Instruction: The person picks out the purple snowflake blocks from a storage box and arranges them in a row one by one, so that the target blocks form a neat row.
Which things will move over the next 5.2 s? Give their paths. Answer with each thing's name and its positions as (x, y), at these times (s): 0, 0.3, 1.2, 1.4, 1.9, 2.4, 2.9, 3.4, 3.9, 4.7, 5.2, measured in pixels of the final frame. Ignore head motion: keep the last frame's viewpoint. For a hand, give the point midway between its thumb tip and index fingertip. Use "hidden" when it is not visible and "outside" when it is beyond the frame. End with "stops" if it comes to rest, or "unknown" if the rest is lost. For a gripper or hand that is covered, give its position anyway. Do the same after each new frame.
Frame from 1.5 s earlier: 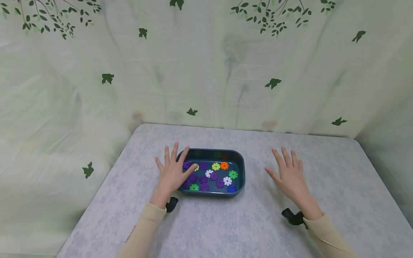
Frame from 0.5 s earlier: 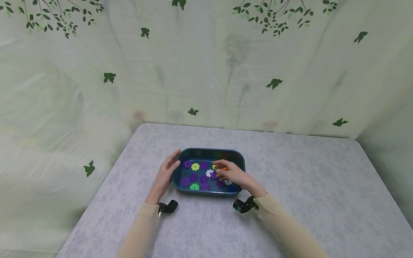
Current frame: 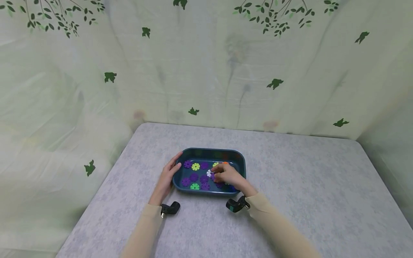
purple snowflake block: (214, 176) (214, 177) (222, 172) (235, 169) (254, 174) (251, 177) stops
purple snowflake block: (220, 184) (220, 184) (220, 184) (220, 184) (220, 184) (220, 184) (220, 184) (220, 184) (221, 185) (233, 170) (263, 177)
right hand: (207, 174) (207, 177) (218, 167) (231, 165) (250, 171) (248, 173) (227, 164) (210, 176) (213, 182) (226, 166) (259, 172)

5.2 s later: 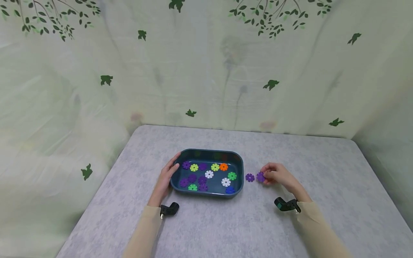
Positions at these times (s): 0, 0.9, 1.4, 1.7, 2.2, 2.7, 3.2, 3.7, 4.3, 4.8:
purple snowflake block: (203, 188) (203, 188) (203, 188) (203, 188) (204, 187) (213, 180) (250, 170) (274, 181) stops
right hand: (256, 173) (230, 165) (195, 183) (195, 187) (199, 186) (207, 176) (245, 166) (269, 177) (245, 164) (204, 171)

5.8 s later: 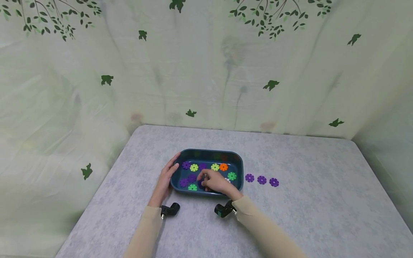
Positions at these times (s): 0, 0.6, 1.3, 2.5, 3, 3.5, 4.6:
purple snowflake block: (202, 182) (237, 165) (288, 182) stops
purple snowflake block: (192, 178) (192, 178) (192, 178) (192, 178) (192, 178) (192, 179) (251, 166)
right hand: (194, 182) (231, 162) (281, 177) (201, 174) (184, 175) (185, 178) (245, 162)

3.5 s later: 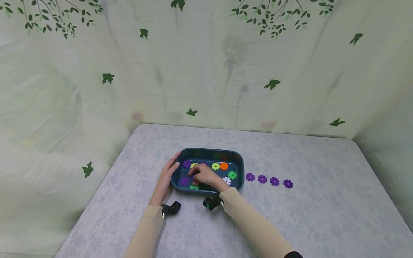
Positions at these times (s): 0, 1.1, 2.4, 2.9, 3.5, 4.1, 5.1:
purple snowflake block: (192, 178) (251, 165) (301, 186) stops
purple snowflake block: (203, 166) (203, 166) (203, 166) (203, 166) (203, 166) (202, 167) (229, 157)
right hand: (185, 176) (246, 161) (275, 164) (222, 159) (196, 159) (194, 165) (224, 153)

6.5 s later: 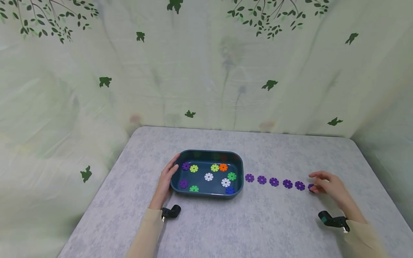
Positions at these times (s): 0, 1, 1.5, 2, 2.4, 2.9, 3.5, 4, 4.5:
purple snowflake block: (184, 183) (184, 183) (184, 183) (183, 184) (189, 182) (213, 169) (271, 166) (318, 183) (327, 190)
right hand: (304, 177) (201, 170) (178, 178) (177, 181) (182, 178) (208, 165) (265, 162) (311, 177) (322, 182)

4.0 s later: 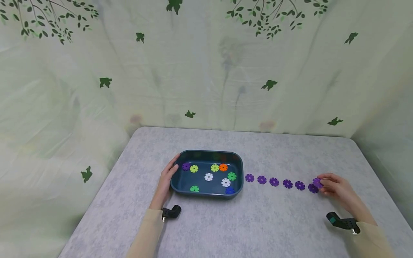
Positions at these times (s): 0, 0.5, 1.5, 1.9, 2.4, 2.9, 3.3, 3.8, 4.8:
purple snowflake block: (318, 183) (327, 190) stops
purple snowflake block: (186, 166) (186, 166) (186, 166) (186, 166) (186, 166) (186, 168) (187, 169) (209, 163) hidden
right hand: (311, 177) (322, 182) (218, 161) (190, 164) (183, 162) (179, 164) (181, 165) (204, 159) unknown

